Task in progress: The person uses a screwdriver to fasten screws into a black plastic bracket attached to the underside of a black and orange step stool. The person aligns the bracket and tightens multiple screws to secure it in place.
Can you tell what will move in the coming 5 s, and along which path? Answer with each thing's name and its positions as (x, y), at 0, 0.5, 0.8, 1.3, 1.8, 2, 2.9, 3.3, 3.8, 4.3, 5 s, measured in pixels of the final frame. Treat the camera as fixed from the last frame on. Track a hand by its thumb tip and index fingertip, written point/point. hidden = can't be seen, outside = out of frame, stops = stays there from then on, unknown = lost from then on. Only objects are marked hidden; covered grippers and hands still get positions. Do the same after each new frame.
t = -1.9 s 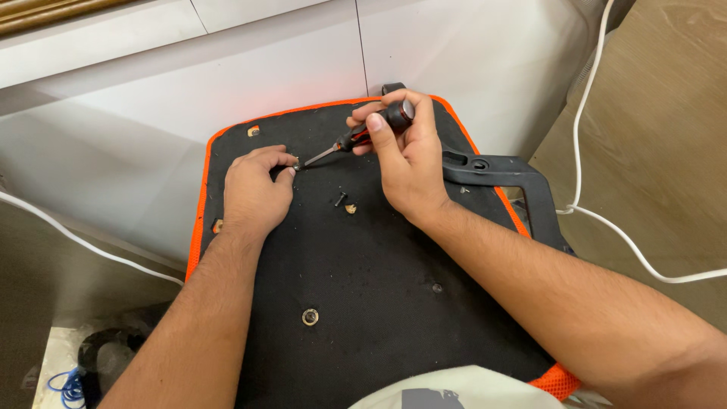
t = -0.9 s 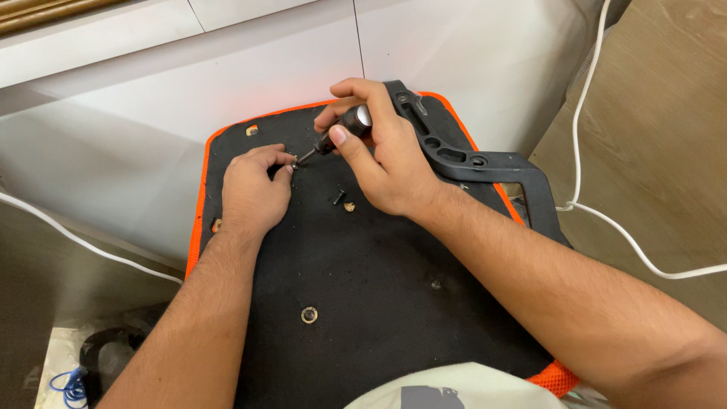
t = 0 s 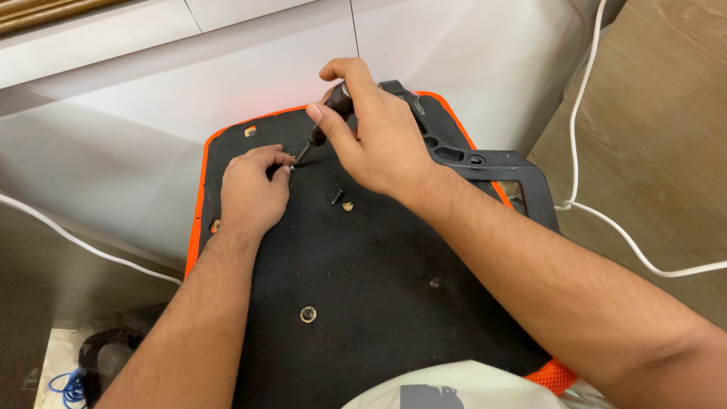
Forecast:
red and black screwdriver: (324, 125) (327, 125) (329, 132) (335, 128) (443, 59) (467, 74) (406, 83) (401, 76) stops
left hand: (285, 169)/(291, 163) (285, 169)/(292, 162) (283, 170)/(292, 164) (286, 170)/(294, 164) (335, 181)/(324, 171) (346, 192)/(339, 184) (340, 183)/(334, 185) stops
right hand: (318, 112)/(328, 77) (316, 121)/(338, 78) (314, 119)/(332, 91) (322, 120)/(349, 81) (467, 22)/(488, 0) (495, 25)/(511, 3) (431, 20)/(404, 42) outside/(398, 24) outside/(400, 32) (428, 0)/(400, 31) outside/(408, 25)

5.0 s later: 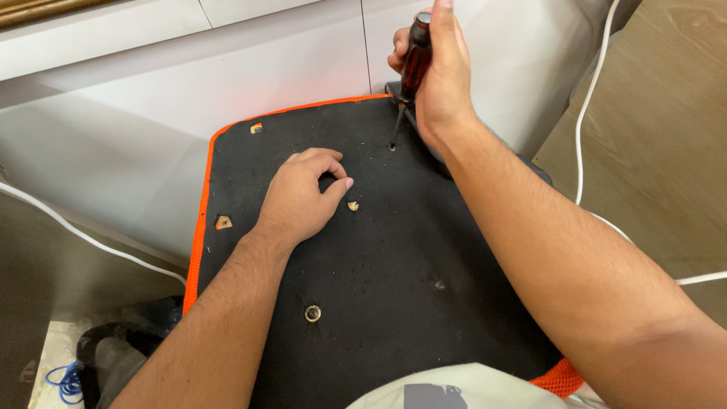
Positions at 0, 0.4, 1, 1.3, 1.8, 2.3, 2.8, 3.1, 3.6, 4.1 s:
red and black screwdriver: (411, 77) (410, 78) (406, 81) (408, 81) (407, 81) (414, 64) (354, 130) (341, 130) (347, 136) (347, 139)
left hand: (346, 183)/(340, 184) (347, 183)/(341, 183) (347, 182)/(341, 183) (347, 182)/(341, 183) (345, 182)/(339, 183) (349, 181)/(338, 160) (338, 163)/(331, 162) (326, 158)/(320, 166) (331, 162)/(325, 166) (330, 163)/(325, 167)
right hand: (453, 2)/(417, 26) (442, 3)/(413, 32) outside/(401, 46) (452, 1)/(403, 39) (444, 7)/(406, 29) outside/(433, 11) (391, 65)/(377, 73) (403, 115)/(402, 110) (390, 156)/(396, 149) (391, 149)/(398, 149)

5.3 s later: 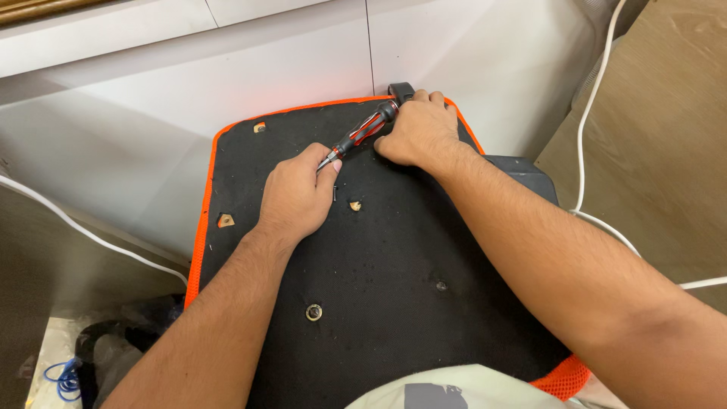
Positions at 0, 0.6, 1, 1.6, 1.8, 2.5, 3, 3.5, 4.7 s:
red and black screwdriver: (353, 139) (348, 134) (332, 133) (333, 131) (333, 130) (334, 133) (327, 137) stops
left hand: (337, 163)/(331, 168) (333, 159)/(328, 161) (319, 160)/(316, 167) (320, 158)/(317, 165) (320, 159)/(317, 166) (320, 162)/(317, 169) (314, 165)/(312, 172) stops
right hand: (385, 147)/(409, 130) (387, 147)/(397, 143) (391, 145)/(396, 143) (396, 140)/(403, 137) (396, 139)/(402, 136) (394, 138)/(403, 134) (387, 142)/(397, 141) (383, 148)/(394, 140) (381, 148)/(398, 133)

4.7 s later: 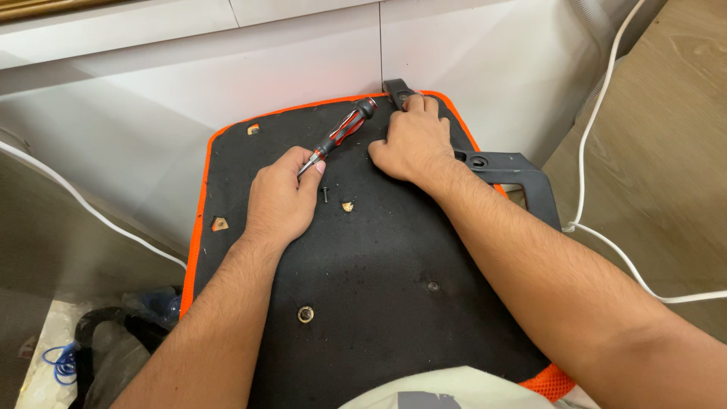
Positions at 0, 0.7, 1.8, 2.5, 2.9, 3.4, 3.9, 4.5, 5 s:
right hand: (383, 149)/(399, 134) (380, 152)/(400, 142) (386, 156)/(396, 146) (399, 153)/(398, 147) (401, 154)/(404, 149) (393, 159)/(403, 149) (395, 152)/(405, 144) (385, 138)/(396, 135) (345, 203)/(352, 191)

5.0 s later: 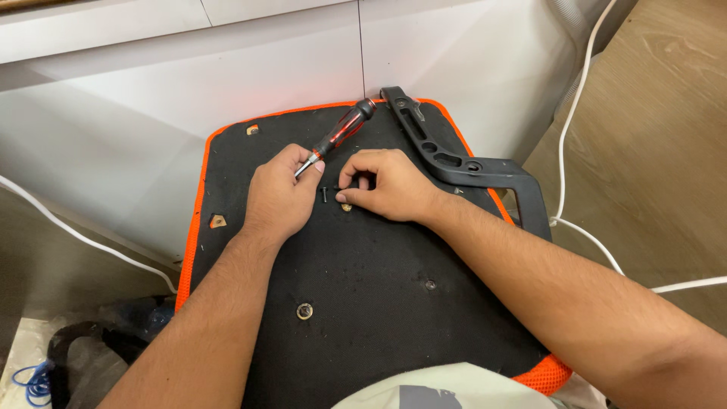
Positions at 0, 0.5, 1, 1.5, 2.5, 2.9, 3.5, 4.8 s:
red and black screwdriver: (333, 139) (346, 138) (393, 131) (448, 118) (418, 109) (413, 106) (401, 108) (395, 108)
left hand: (319, 164)/(312, 169) (331, 170)/(324, 163) (347, 201)/(335, 172) (336, 183)/(328, 166) (341, 186)/(336, 174) (338, 182)/(332, 182) (338, 175)/(332, 176) (341, 176)/(329, 183)
right hand: (339, 200)/(346, 188) (351, 145)/(350, 151) (427, 95)/(424, 102) (470, 83)/(481, 83) (395, 118)/(405, 108) (393, 129)/(401, 125) (386, 131)/(399, 124) (385, 129)/(402, 110)

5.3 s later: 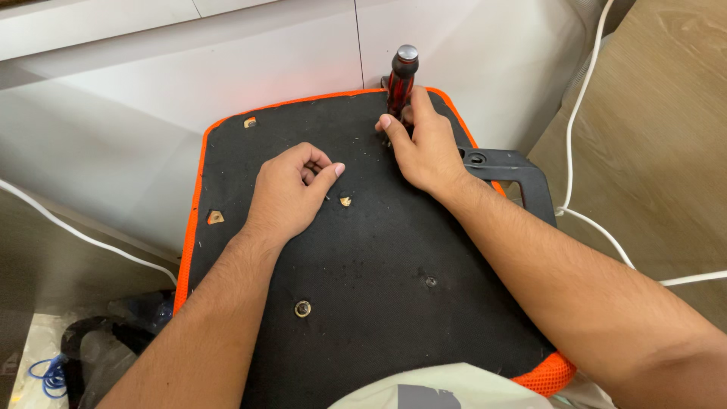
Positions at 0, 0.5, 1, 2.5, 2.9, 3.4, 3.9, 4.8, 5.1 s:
red and black screwdriver: (398, 98) (393, 98) (397, 97) (433, 81) (421, 86) (430, 85) (475, 53) (449, 84) (458, 89)
left hand: (339, 169)/(328, 175) (340, 173)/(331, 174) (347, 180)/(338, 178) (396, 129)/(389, 132) (395, 131)/(391, 131) (385, 136)/(383, 118) (380, 139)/(378, 124) (378, 142)/(378, 136) (374, 141)/(373, 135)
right hand: (387, 120)/(398, 104) (382, 118)/(386, 104) (384, 117)/(394, 105) (411, 95)/(425, 82) (401, 105)/(411, 90) (406, 101)/(416, 81) (457, 47)/(456, 38) (434, 69)/(435, 60) (457, 63)/(449, 70)

